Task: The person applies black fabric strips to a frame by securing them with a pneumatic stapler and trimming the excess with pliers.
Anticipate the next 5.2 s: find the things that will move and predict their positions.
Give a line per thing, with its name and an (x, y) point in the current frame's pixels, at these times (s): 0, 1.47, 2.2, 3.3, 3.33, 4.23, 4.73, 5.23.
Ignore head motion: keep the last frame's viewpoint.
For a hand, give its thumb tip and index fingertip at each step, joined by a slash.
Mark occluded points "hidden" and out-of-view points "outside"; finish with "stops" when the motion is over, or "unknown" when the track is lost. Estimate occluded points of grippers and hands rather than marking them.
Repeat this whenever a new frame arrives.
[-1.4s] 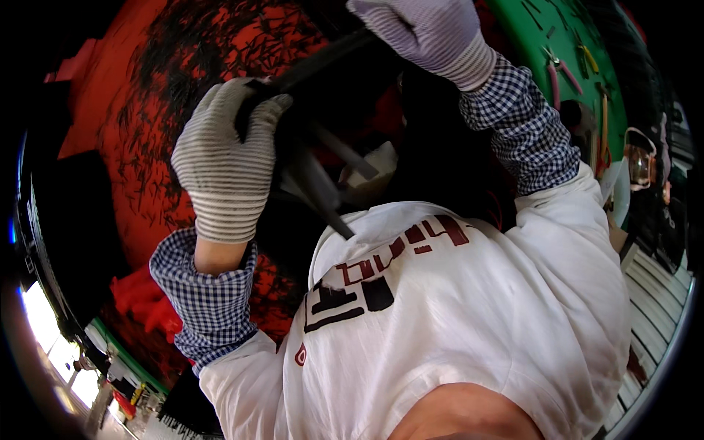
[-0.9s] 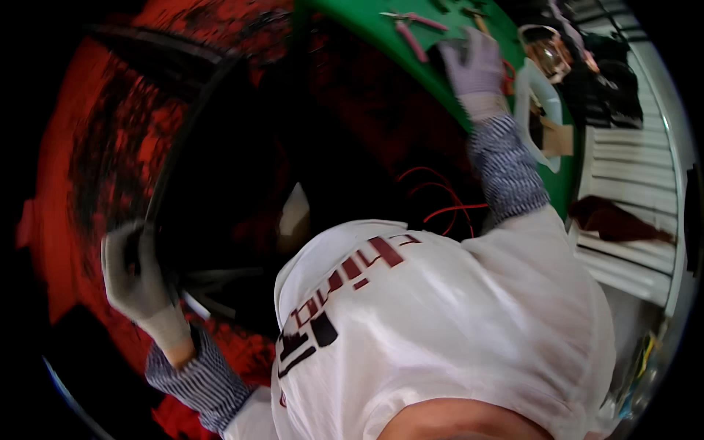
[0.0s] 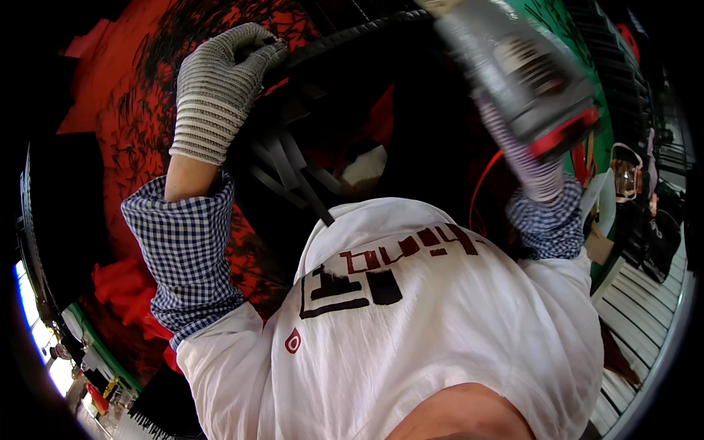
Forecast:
grey and red pneumatic stapler: (517, 75) (547, 95) hidden hidden hidden (564, 121) stops
pink-handled cutting pliers: hidden hidden (543, 87) (333, 51) (333, 51) (546, 81) stops
black fabric strip: hidden hidden hidden hidden hidden (276, 38) (250, 38) (288, 44)
left hand: (276, 51)/(269, 44) (271, 41)/(268, 38) (272, 88)/(256, 81) (284, 89)/(256, 60) (282, 90)/(255, 62) (275, 71)/(254, 56) (286, 72)/(258, 62) (278, 76)/(271, 47)
right hand: (490, 115)/(493, 71) (541, 111)/(556, 90) (536, 85)/(548, 80) (355, 57)/(327, 20) (364, 45)/(343, 3) (296, 70)/(280, 24) (251, 18)/(261, 13) (276, 48)/(272, 48)

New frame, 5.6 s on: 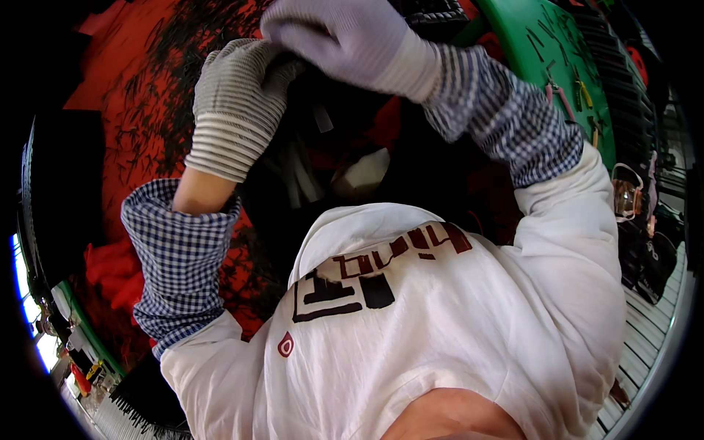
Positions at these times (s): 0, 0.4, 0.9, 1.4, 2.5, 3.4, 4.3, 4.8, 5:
grey and red pneumatic stapler: (570, 135) (570, 135) (570, 135) (570, 135) (570, 135) (570, 135) (564, 145) (603, 102) (487, 103)
black fabric strip: (288, 53) (308, 81) (294, 95) (281, 94) (275, 55) (293, 55) (252, 80) (255, 54) (256, 56)
left hand: (273, 62)/(276, 38) (296, 92)/(301, 66) (285, 110)/(295, 77) (266, 101)/(286, 82) (292, 65)/(277, 51) (269, 69)/(269, 60) (268, 82)/(261, 75) (267, 62)/(261, 59) (264, 66)/(258, 63)
right hand: (274, 38)/(270, 29) (323, 125)/(311, 112) (316, 138)/(288, 144) (304, 122)/(276, 123) (276, 34)/(281, 34) (316, 59)/(322, 35) (553, 159)/(572, 153) (579, 118)/(576, 112) (468, 141)/(484, 95)

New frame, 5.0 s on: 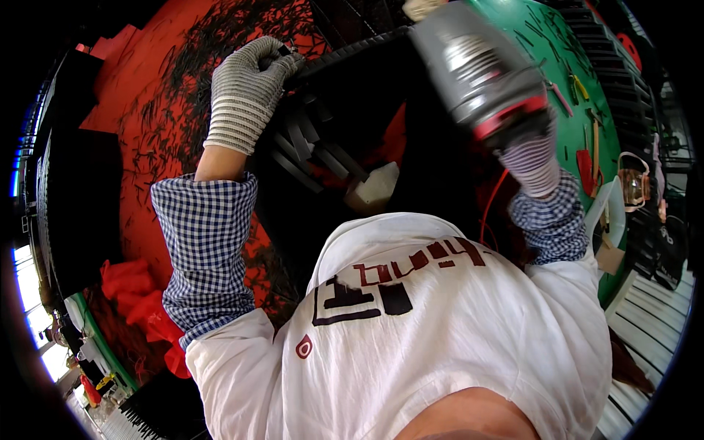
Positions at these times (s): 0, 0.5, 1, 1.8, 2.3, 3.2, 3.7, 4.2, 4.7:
grey and red pneumatic stapler: (480, 75) (350, 160) (350, 163) (564, 108) hidden hidden hidden hidden (554, 119)
pink-handled cutting pliers: (557, 95) (557, 95) (557, 95) (557, 95) (540, 89) (335, 49) (409, 2) (538, 81) (526, 72)
black fabric strip: hidden hidden hidden hidden hidden (325, 133) (325, 133) (325, 133) (302, 86)
left hand: (291, 59)/(285, 57) (293, 55)/(284, 53) (297, 53)/(285, 53) (295, 89)/(275, 80) (282, 89)/(270, 85) (287, 83)/(264, 59) (281, 81)/(265, 61) (289, 85)/(274, 57) (281, 87)/(279, 52)
right hand: (470, 113)/(476, 69) (385, 166)/(371, 115) (384, 165)/(375, 117) (557, 126)/(574, 127) (535, 98)/(552, 81) (358, 60)/(320, 26) (407, 14)/outside (525, 56)/(538, 44) (308, 95)/(290, 73)

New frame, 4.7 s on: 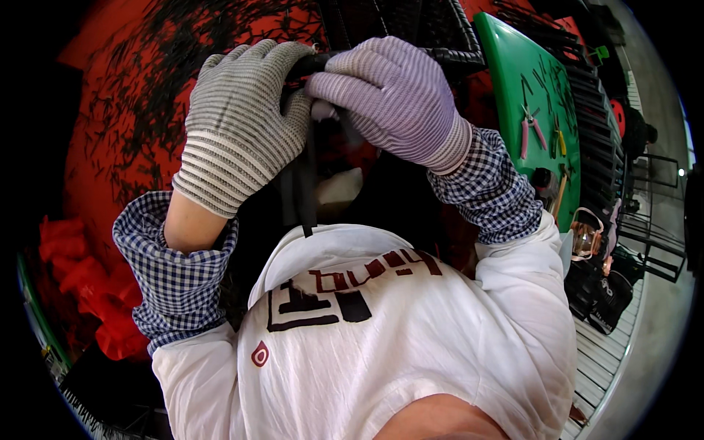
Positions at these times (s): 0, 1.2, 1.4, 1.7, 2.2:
black fabric strip: (319, 93) (320, 59) (298, 61) (307, 72) (313, 89)
left hand: (296, 88)/(306, 45) (315, 96)/(299, 72) (296, 90)/(296, 57) (306, 96)/(314, 69) (287, 103)/(308, 78)
right hand: (329, 111)/(320, 81) (293, 20)/(314, 36) (299, 60)/(306, 63) (299, 69)/(310, 71) (311, 151)/(292, 143)

